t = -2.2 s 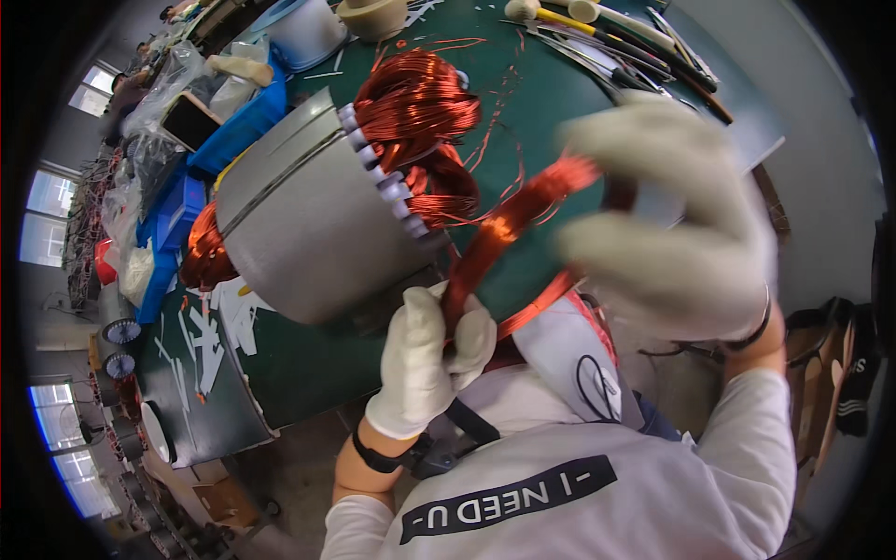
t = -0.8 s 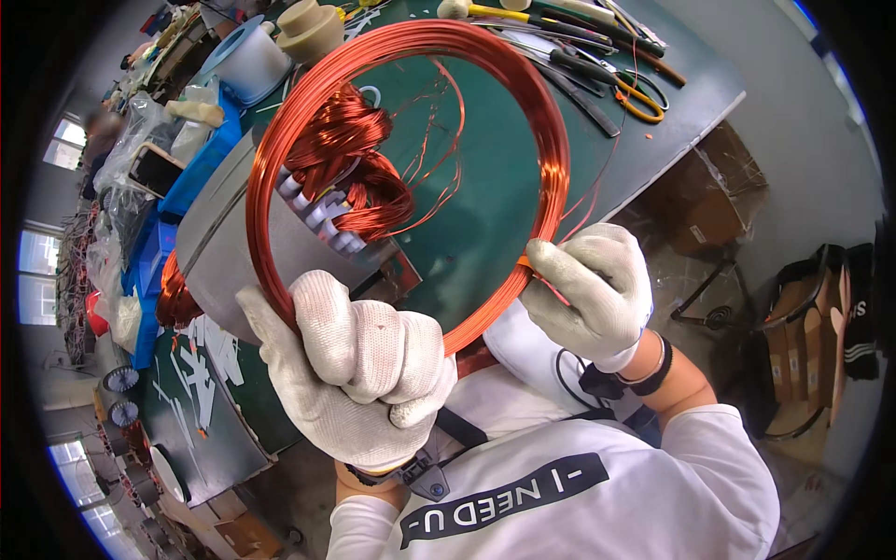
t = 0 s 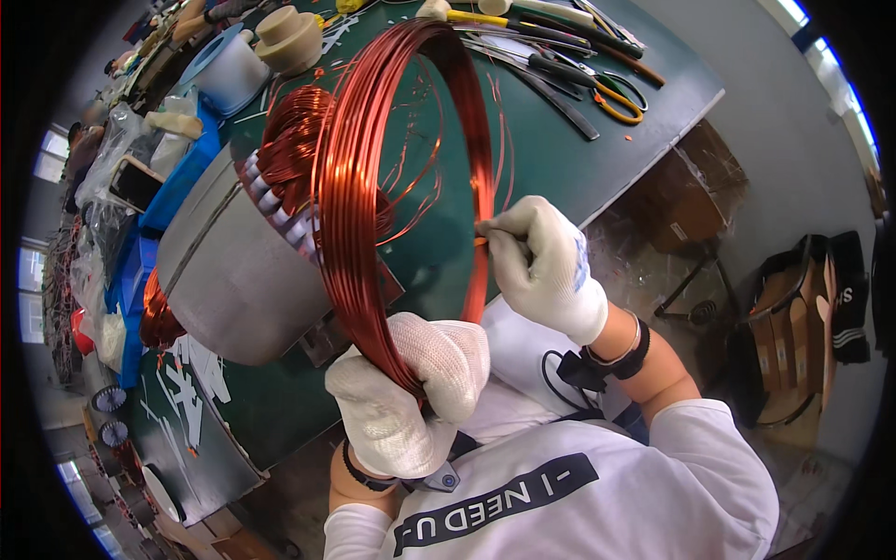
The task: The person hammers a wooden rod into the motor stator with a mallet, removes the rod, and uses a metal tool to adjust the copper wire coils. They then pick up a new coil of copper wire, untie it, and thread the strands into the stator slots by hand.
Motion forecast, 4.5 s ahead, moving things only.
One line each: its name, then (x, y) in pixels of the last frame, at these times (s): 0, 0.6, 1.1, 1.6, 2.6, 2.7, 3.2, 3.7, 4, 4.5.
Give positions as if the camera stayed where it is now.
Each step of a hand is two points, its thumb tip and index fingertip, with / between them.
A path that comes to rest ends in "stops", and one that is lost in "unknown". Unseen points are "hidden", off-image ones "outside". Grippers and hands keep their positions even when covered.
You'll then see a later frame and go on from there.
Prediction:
loose coil of copper wire: (406, 210) (403, 206) (453, 228) (455, 255) (455, 256) (453, 262) (458, 266) (481, 241) (485, 235) (552, 266)
small orange tie: (482, 231) (486, 247) (550, 209) (592, 96) hidden hidden hidden hidden hidden hidden
small orange tie: hidden (376, 357) hidden hidden (352, 349) (354, 346) (427, 321) (422, 289) (432, 324) hidden
left hand: (294, 398)/(433, 405) (269, 291)/(380, 361) (307, 307)/(399, 366) (312, 310)/(376, 372) (316, 299)/(367, 361) (320, 297)/(369, 357) (463, 321)/(456, 293) (479, 313)/(477, 331) (475, 336)/(461, 355) (456, 342)/(471, 249)
right hand: (494, 236)/(497, 232) (507, 258)/(486, 233) (575, 204)/(550, 184) (597, 89)/(563, 45) (406, 241)/(401, 214) (410, 248)/(399, 233) (453, 205)/(391, 191) (507, 340)/(486, 276) (497, 373)/(481, 347) (472, 383)/(429, 372)

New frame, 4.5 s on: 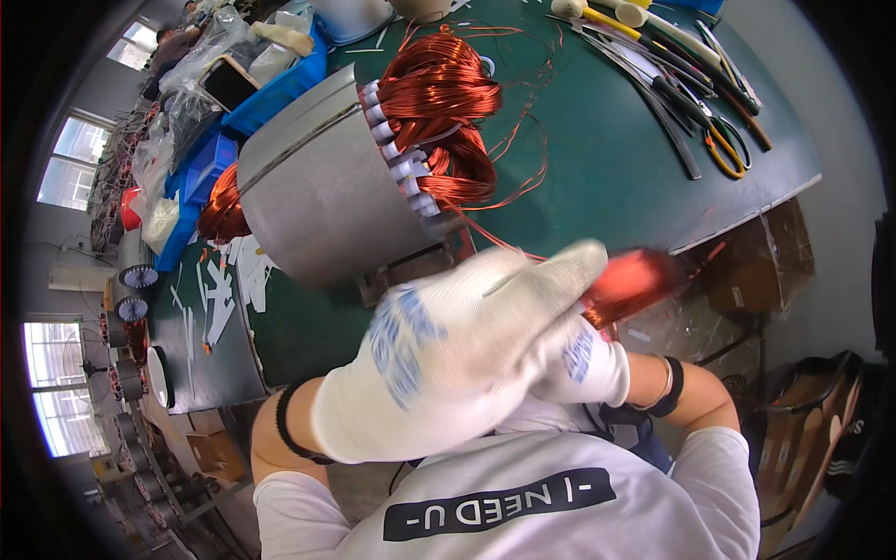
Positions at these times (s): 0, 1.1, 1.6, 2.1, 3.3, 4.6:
loose coil of copper wire: (626, 287) (571, 221) (578, 179) (575, 168) (544, 174) (514, 178)
small orange tie: hidden (527, 248) (547, 190) (529, 175) hidden hidden
left hand: (525, 329)/(573, 246) (734, 494)/(751, 480) (674, 536)/(696, 486) (336, 348)/(301, 310) (280, 283)/(273, 199) unknown
right hand: (512, 372)/(478, 348) (583, 281)/(594, 160) (587, 238)/(594, 126) (586, 238)/(586, 131) (497, 160)/(503, 184) (471, 194)/(475, 201)

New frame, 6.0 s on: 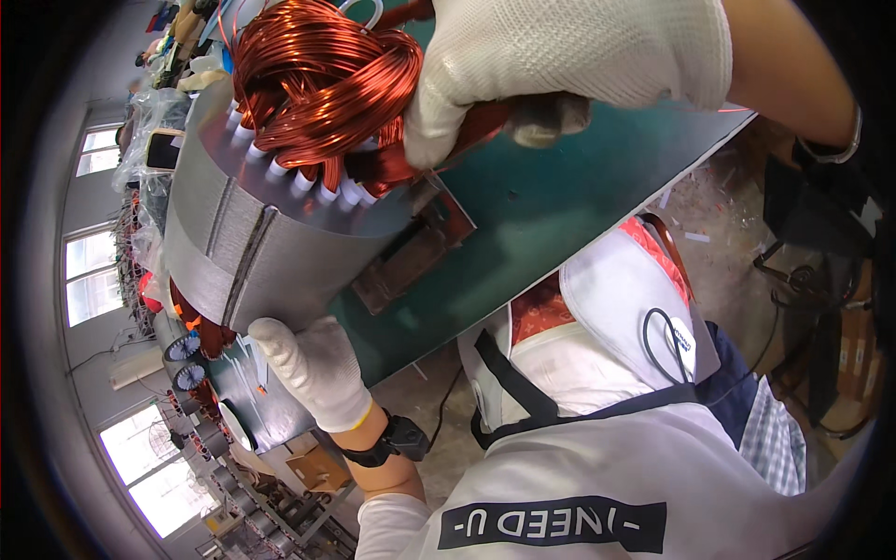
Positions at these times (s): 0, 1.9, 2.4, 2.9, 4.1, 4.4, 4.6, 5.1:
loose coil of copper wire: (469, 123) (496, 155) (541, 187) (543, 211) (578, 216) (528, 217) (542, 237) (512, 230)
left hand: (262, 336)/(239, 290) (416, 202)/(312, 178) (432, 200)/(315, 182) (459, 219)/(329, 201) (480, 231)/(335, 208) (477, 214)/(333, 196) (417, 187)/(327, 214) (454, 192)/(320, 197)
right hand: (471, 162)/(480, 164) (468, 193)/(458, 156) (424, 90)/(397, 78) (410, 100)/(370, 87) (412, 123)/(371, 104) (397, 114)/(353, 83) (394, 78)/(343, 49) (374, 95)/(335, 74)

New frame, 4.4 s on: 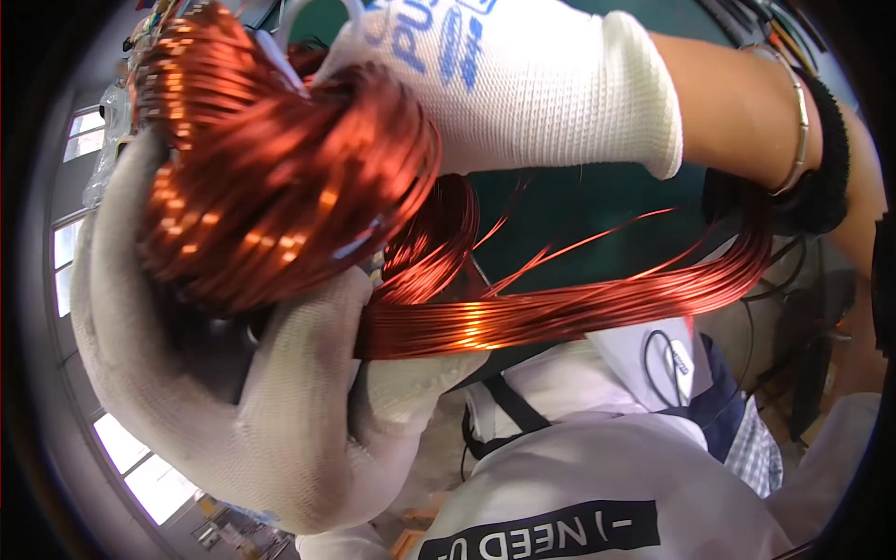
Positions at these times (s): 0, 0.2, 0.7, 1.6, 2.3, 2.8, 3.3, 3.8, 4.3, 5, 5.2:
loose coil of copper wire: (567, 311) (583, 345) (542, 317) (512, 276) (526, 276) (568, 341) (597, 326) (568, 356) (531, 226) (519, 238) (528, 218)
left hand: (521, 367)/(311, 265) (441, 352)/(305, 290) (488, 320)/(293, 265) (433, 281)/(283, 248) (454, 295)/(286, 258) (506, 319)/(300, 257) (475, 343)/(297, 270) (426, 237)/(292, 197) (248, 492)/(134, 352) unknown
right hand: (394, 126)/(335, 85) (392, 78)/(319, 39) (365, 94)/(312, 69) (338, 127)/(337, 85) (362, 151)/(355, 112) (421, 152)/(359, 105) (529, 91)/(458, 80) (477, 109)/(397, 99) (361, 116)/(341, 102) (340, 136)/(350, 106) (334, 132)/(314, 94)

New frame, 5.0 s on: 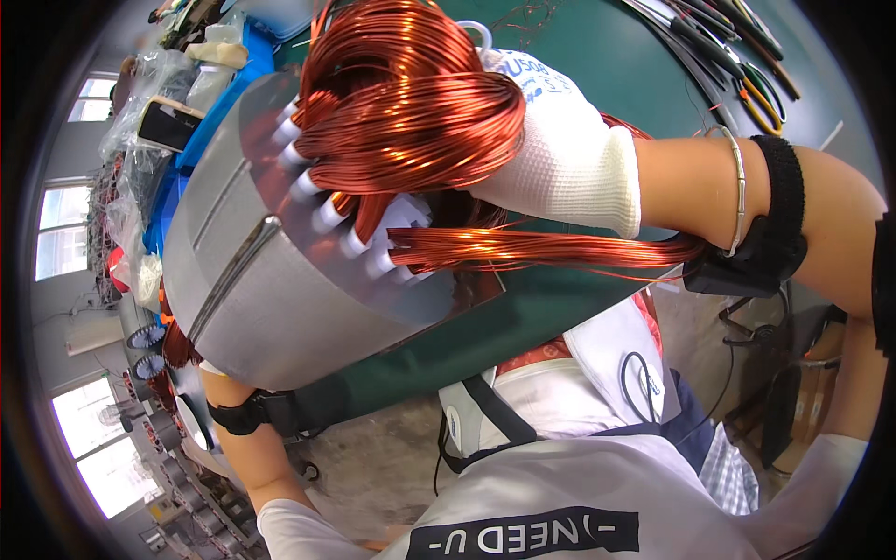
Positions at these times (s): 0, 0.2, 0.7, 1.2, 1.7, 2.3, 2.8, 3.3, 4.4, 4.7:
loose coil of copper wire: (546, 249) (551, 237) (554, 227) (562, 126) (449, 223) (448, 224) (411, 220) (607, 92) (516, 86) (493, 89)
right hand: (421, 145)/(419, 124) (413, 141)/(394, 106) (479, 124)/(461, 108) (545, 233)/(519, 197) (490, 216)/(473, 195) (515, 249)/(477, 202) (478, 211)/(450, 176) (476, 260)/(446, 208) (431, 247)/(411, 241) (482, 243)/(467, 238)

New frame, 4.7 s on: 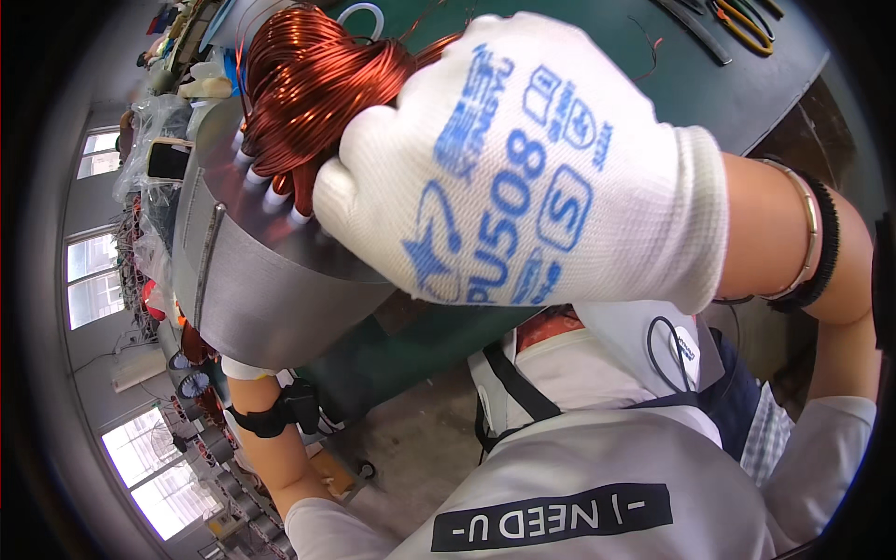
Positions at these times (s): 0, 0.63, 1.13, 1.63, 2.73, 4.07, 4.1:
loose coil of copper wire: (437, 53) (368, 206) (362, 222) (419, 140) (442, 188) (405, 194) (409, 196)
right hand: (456, 204)/(443, 202) (464, 185)/(459, 161) (437, 207)/(432, 180) (511, 29)/(438, 72) (366, 105)/(320, 130) (493, 211)/(395, 176) (488, 199)/(390, 171)

